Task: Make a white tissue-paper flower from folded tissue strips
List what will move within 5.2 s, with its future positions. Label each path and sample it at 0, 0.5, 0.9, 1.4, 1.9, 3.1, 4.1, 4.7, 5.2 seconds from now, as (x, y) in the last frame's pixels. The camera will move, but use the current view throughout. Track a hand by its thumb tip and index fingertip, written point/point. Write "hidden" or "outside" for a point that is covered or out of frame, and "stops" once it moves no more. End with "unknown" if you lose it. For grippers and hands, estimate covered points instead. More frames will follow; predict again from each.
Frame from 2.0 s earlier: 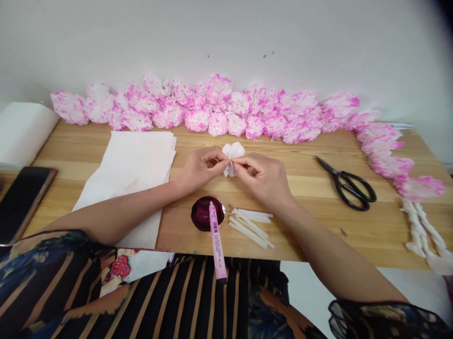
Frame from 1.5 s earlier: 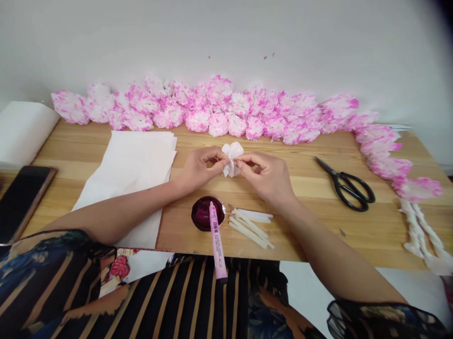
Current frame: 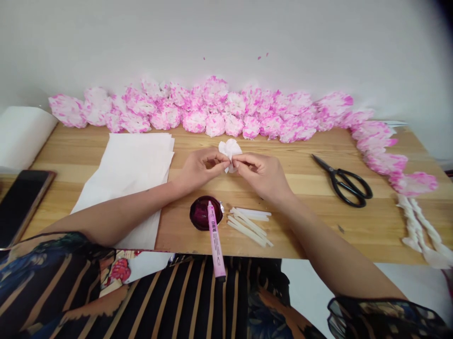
left hand: (230, 164)/(230, 167) (229, 162)/(227, 167) (228, 163)/(227, 169) (229, 163)/(229, 170) (230, 164)/(228, 168) (230, 161)/(224, 146) (232, 163)/(224, 168) (229, 164)/(231, 166) (232, 164)/(232, 163)
right hand: (236, 163)/(228, 165) (233, 165)/(227, 169) (235, 164)/(226, 166) (235, 165)/(230, 169) (235, 165)/(229, 170) (233, 161)/(232, 158) (240, 159)/(235, 147) (237, 163)/(229, 161) (237, 165)/(228, 157)

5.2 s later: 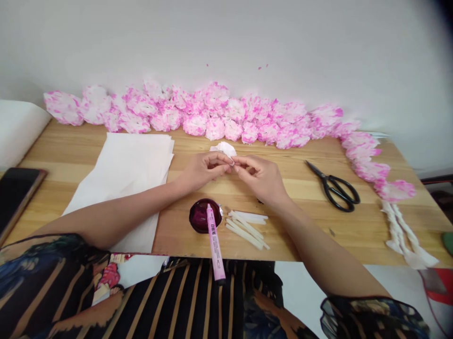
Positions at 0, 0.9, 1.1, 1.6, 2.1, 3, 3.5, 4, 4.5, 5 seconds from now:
white tissue-paper flower: (224, 152) (229, 162) (231, 163) (230, 159) (229, 155) stops
left hand: (231, 168)/(232, 167) (230, 172)/(218, 182) (231, 175)/(218, 184) (229, 157)/(224, 175) (229, 161)/(224, 169) (227, 161)/(224, 172) (229, 165)/(226, 171) (229, 165)/(226, 171) (227, 156)/(223, 166) (229, 156)/(223, 166)
right hand: (237, 169)/(228, 161) (289, 320)/(279, 303) (251, 163)/(256, 176) (236, 161)/(233, 165) (242, 158)/(237, 160) (235, 166)/(227, 167) (235, 166)/(226, 166) (234, 166)/(227, 166) (235, 166)/(228, 171) (235, 167)/(230, 174)

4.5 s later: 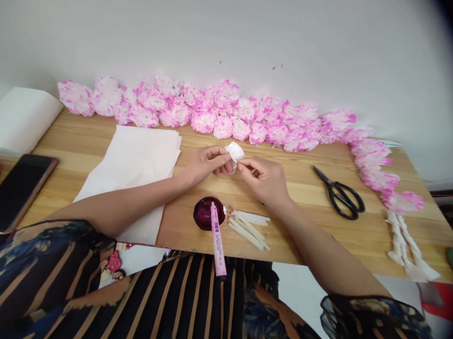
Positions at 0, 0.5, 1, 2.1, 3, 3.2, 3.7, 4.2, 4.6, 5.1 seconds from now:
left hand: (235, 156)/(229, 165) (236, 156)/(230, 166) (235, 159)/(230, 164) (236, 167)/(232, 170) (235, 150)/(229, 168) (234, 159)/(227, 169) (237, 165)/(233, 171) (242, 163)/(232, 170) (240, 163)/(233, 168) (235, 152)/(229, 162)
right hand: (241, 166)/(234, 171) (242, 167)/(235, 173) (241, 166)/(235, 171) (241, 166)/(235, 171) (242, 166)/(234, 171) (240, 168)/(233, 172) (239, 166)/(235, 167) (243, 162)/(239, 168) (252, 151)/(247, 159) (244, 161)/(244, 169)

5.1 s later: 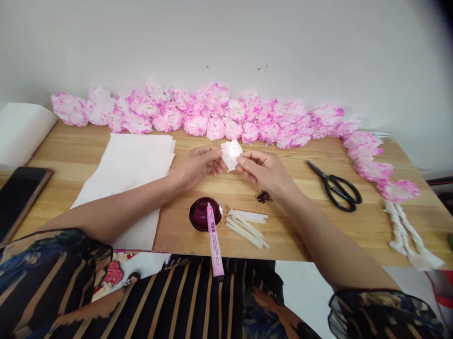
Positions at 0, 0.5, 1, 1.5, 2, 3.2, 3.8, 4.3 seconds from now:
left hand: (226, 151)/(221, 162) (234, 168)/(227, 175) (234, 165)/(228, 171) (238, 168)/(227, 172) (233, 161)/(227, 171) (235, 162)/(225, 168) (232, 165)/(228, 165) (229, 151)/(220, 140)
right hand: (236, 159)/(237, 167) (238, 156)/(241, 165) (234, 163)/(238, 173) (235, 162)/(241, 174) (237, 156)/(243, 172) (234, 162)/(242, 174) (242, 154)/(234, 145) (245, 159)/(241, 152)

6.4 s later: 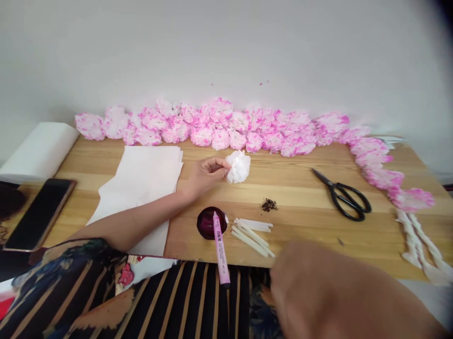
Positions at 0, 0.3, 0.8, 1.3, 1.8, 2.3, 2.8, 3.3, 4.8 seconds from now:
left hand: (229, 169)/(226, 167) (229, 172)/(228, 170) (231, 173)/(229, 166) (229, 172)/(228, 172) (226, 173)/(230, 174) (232, 175)/(233, 175) (228, 174)/(229, 177) stops

